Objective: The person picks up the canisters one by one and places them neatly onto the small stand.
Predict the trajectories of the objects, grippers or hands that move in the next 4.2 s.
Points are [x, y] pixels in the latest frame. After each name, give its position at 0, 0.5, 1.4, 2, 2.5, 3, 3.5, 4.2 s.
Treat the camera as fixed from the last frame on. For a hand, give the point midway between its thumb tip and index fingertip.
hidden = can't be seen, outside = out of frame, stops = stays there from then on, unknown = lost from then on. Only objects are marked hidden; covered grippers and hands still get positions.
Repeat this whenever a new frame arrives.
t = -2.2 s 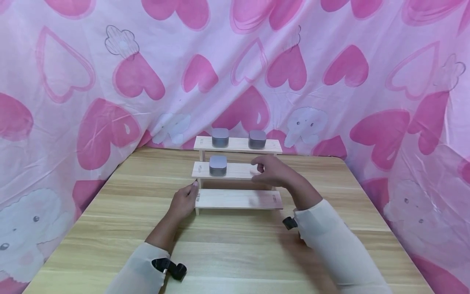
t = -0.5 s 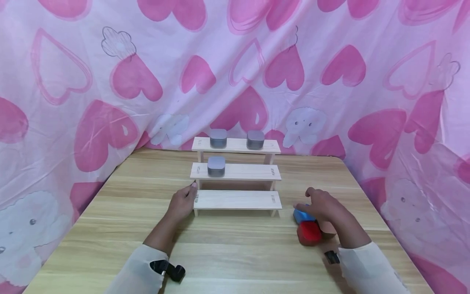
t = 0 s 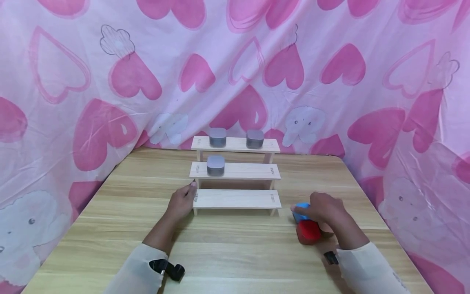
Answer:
blue square canister: [302, 213] [302, 213] [301, 209] [299, 206] [300, 192] [298, 185] [292, 179] [271, 171]
right hand: [306, 213] [305, 217] [302, 213] [303, 210] [300, 196] [298, 188] [291, 181] [270, 173]

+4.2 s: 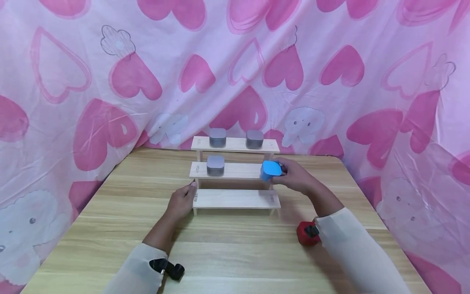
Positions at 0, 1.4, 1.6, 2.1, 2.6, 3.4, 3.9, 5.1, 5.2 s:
blue square canister: [271, 171] [257, 167] stops
right hand: [269, 173] [256, 168] [255, 169] [255, 169] [259, 171] [274, 174] [289, 199] [306, 224] [306, 225]

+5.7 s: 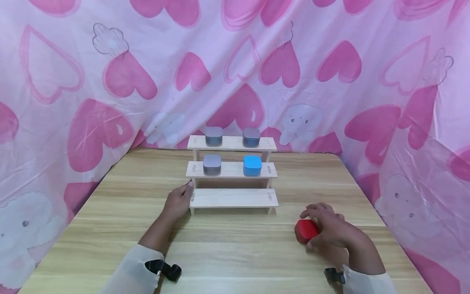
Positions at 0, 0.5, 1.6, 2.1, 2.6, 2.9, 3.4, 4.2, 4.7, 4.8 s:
red square canister: [306, 231] [305, 230] [306, 209] [304, 208] [295, 207] [286, 205] [265, 198] [237, 199] [218, 194] [216, 194]
right hand: [306, 235] [306, 237] [306, 214] [304, 213] [295, 213] [286, 211] [266, 201] [237, 202] [217, 198] [214, 197]

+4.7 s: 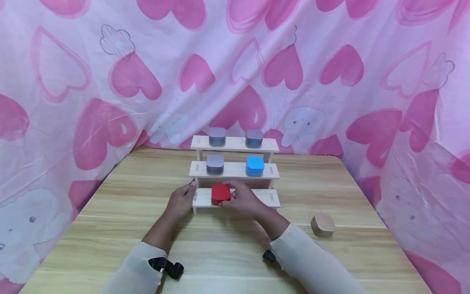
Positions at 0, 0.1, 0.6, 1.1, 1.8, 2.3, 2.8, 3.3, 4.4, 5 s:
right hand: [219, 197] [217, 197] [211, 196] [212, 194] [220, 198] [236, 198] [261, 200] [286, 203] [321, 207] [330, 217]

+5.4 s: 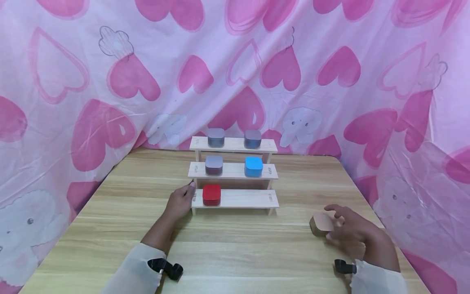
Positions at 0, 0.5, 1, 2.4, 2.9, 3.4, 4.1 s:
beige square canister: [321, 225] [321, 224] [320, 222] [301, 201] [279, 196] [261, 192] hidden
right hand: [329, 223] [326, 228] [323, 227] [302, 207] [278, 200] [260, 195] unknown

